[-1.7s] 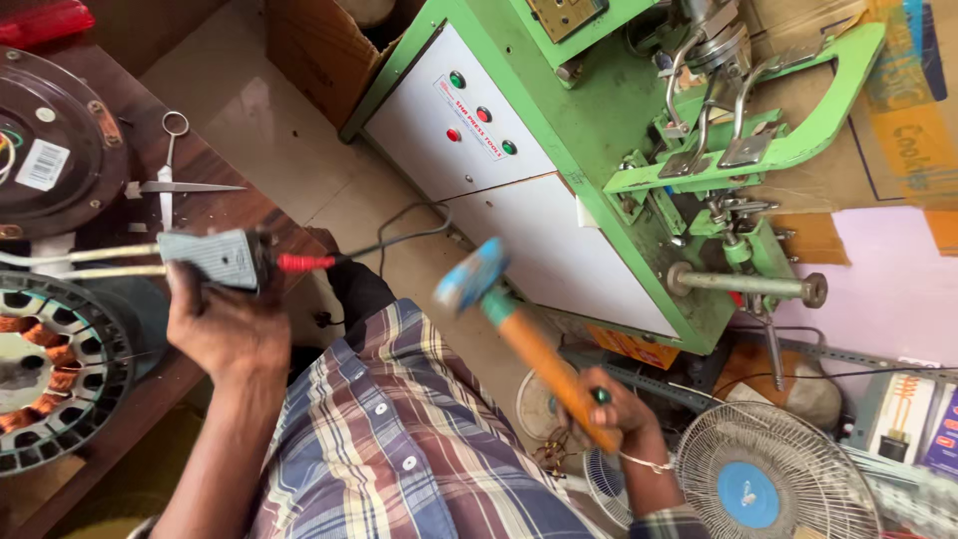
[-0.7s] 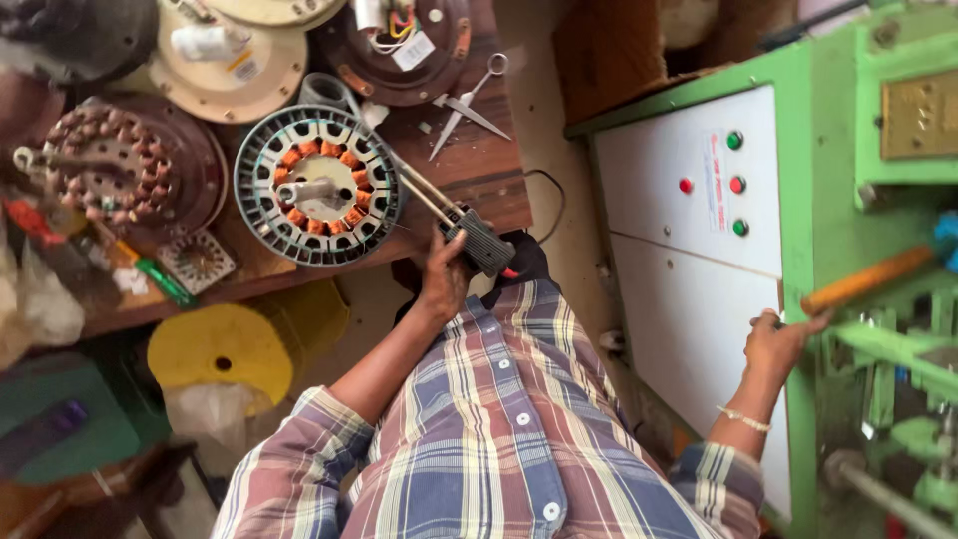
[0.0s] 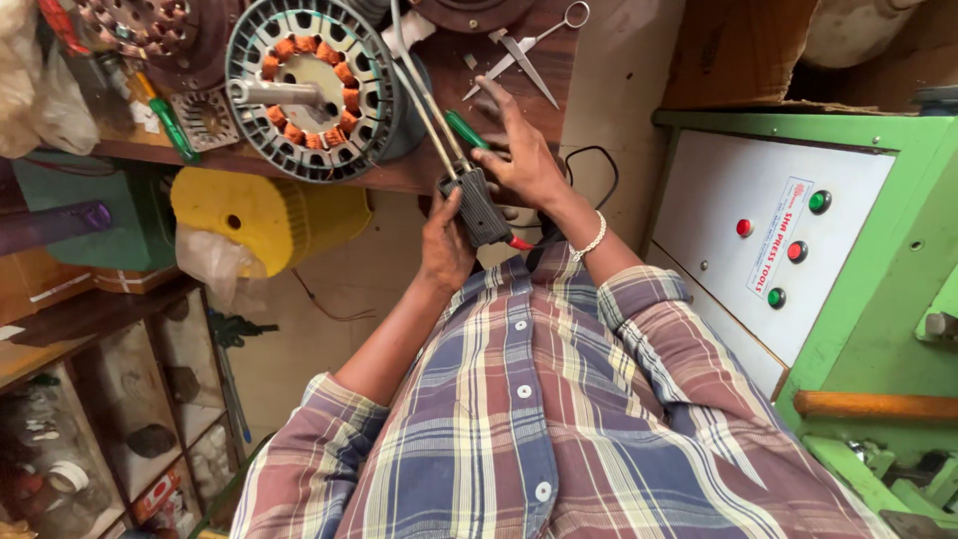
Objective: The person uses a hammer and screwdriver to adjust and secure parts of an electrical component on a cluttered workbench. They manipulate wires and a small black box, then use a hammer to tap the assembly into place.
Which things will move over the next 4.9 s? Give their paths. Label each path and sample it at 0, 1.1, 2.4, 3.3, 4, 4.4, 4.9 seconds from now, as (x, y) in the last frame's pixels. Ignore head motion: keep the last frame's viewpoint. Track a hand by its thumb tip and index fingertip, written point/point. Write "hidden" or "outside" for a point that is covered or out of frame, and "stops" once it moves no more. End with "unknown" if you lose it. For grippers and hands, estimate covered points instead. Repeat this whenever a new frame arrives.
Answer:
immersion heater rod with black handle and cord: (445, 147) (452, 131) (468, 143) (466, 144) (475, 148) stops
black ribbed plastic handle cover: hidden (479, 199) (489, 253) (498, 255) (497, 264) (503, 260) (519, 236)
left hand: (455, 190)/(469, 172) (478, 166)/(471, 145) (516, 206)/(510, 206) (528, 209)/(527, 217) (528, 227)/(530, 224) (525, 222)/(524, 216) (516, 222)/(508, 223)
right hand: (474, 158)/(478, 80) (533, 224)/(528, 222) (540, 234)/(539, 226) (546, 226)/(546, 216) (549, 227)/(545, 248) (537, 276)/(531, 256) (528, 241)/(518, 204)

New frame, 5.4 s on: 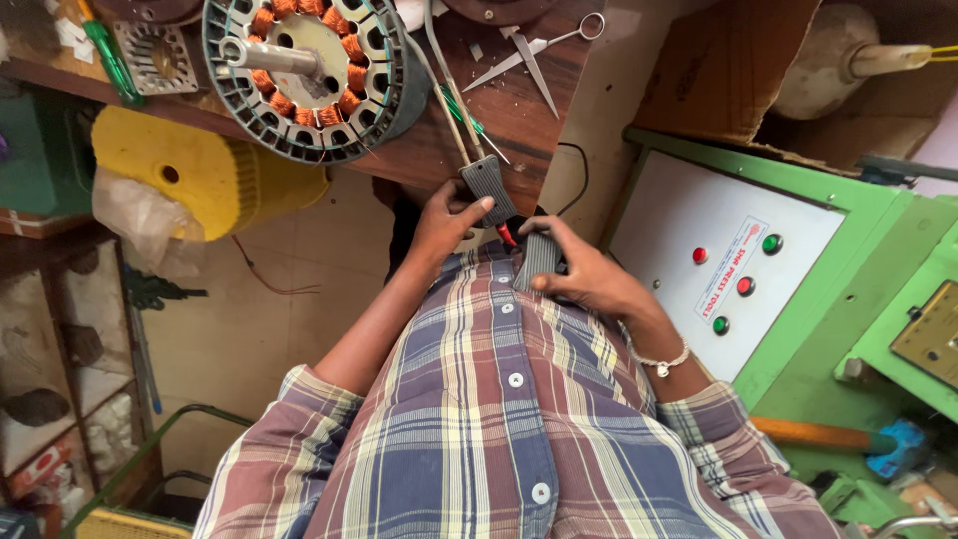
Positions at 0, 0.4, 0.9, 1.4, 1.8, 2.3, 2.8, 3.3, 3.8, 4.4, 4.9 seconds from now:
immersion heater rod with black handle and cord: (463, 132) (447, 144) (442, 134) (440, 137) (436, 134) (436, 133) (447, 130) (450, 134) (447, 124) (440, 106) (440, 110)
black ribbed plastic handle cover: (539, 260) (541, 258) (534, 244) (554, 146) (510, 169) (501, 175) (494, 149) (501, 173) (495, 152) (501, 158) (494, 180)
left hand: (490, 203)/(478, 190) (483, 198)/(450, 166) (478, 190)/(449, 166) (469, 195)/(451, 164) (456, 190)/(452, 163) (449, 187)/(451, 166) (459, 189)/(464, 183) (457, 193)/(461, 180) (456, 182)/(460, 162) (441, 182)/(448, 144) (418, 170)/(470, 153)
right hand: (531, 288)/(526, 236) (531, 266)/(541, 231) (527, 232)/(515, 209) (559, 152)/(558, 145) (529, 160)/(517, 153) (481, 171)/(497, 139) (486, 155)/(490, 120) (489, 165)/(484, 135) (483, 155)/(493, 130) (483, 155)/(478, 145) outside

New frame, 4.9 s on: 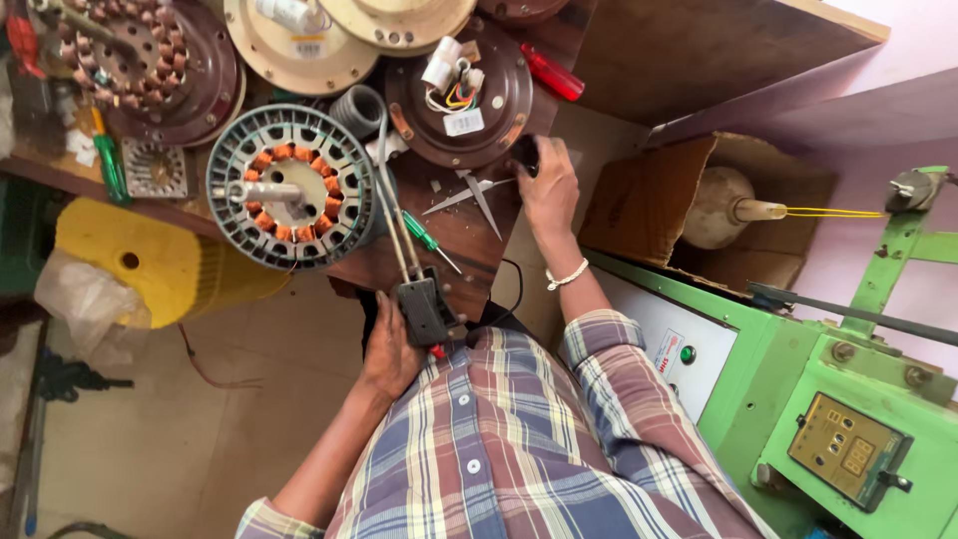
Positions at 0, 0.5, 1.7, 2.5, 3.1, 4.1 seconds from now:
immersion heater rod with black handle and cord: (403, 243) (409, 246) (399, 273) (415, 274) (399, 272) (321, 249)
black ribbed plastic handle cover: (445, 304) (442, 302) (434, 325) (445, 324) hidden hidden
left hand: (378, 291)/(426, 278) (375, 288)/(428, 277) (404, 321)/(390, 287) (381, 314)/(418, 289) (362, 309)/(422, 311) (337, 312)/(353, 297)
right hand: (514, 159)/(535, 136) (544, 152)/(556, 129) (441, 297)/(436, 299) (442, 309)/(439, 304) (484, 259)/(470, 261) (488, 238)/(471, 233)

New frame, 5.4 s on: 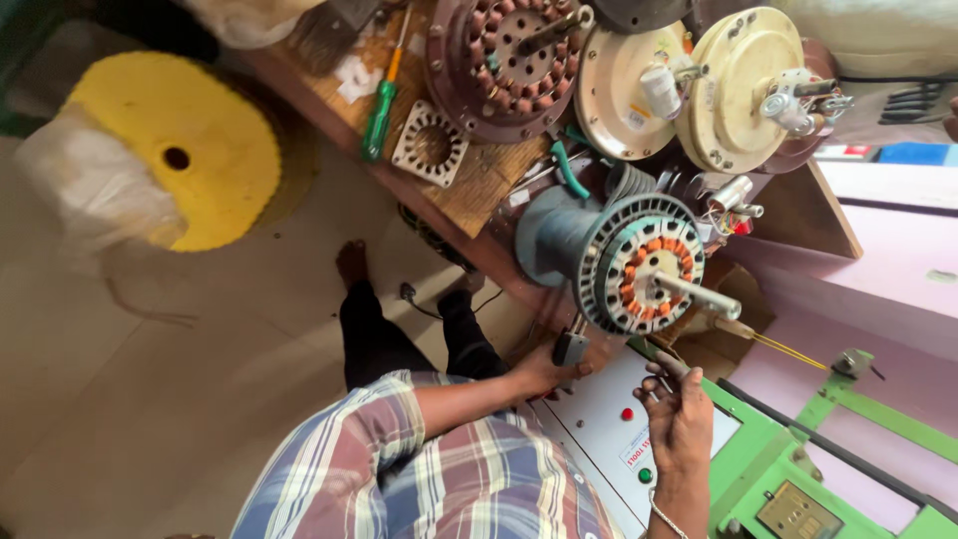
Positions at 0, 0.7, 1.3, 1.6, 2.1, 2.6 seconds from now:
immersion heater rod with black handle and cord: (573, 332) (564, 315) (556, 301) (547, 299) (573, 289) (583, 288)
black ribbed plastic handle cover: hidden hidden (583, 362) (574, 367) (597, 349) (578, 352)
left hand: (590, 369)/(581, 362) (579, 375)/(583, 359) (588, 378)/(576, 364) (583, 380)/(562, 360) (560, 342)/(593, 350) (574, 342)/(584, 318)
right hand: (699, 369)/(656, 357) (587, 341)/(575, 344) (686, 290)/(656, 293) (683, 279)/(656, 276) (661, 301)/(635, 303) (632, 309)/(612, 319)

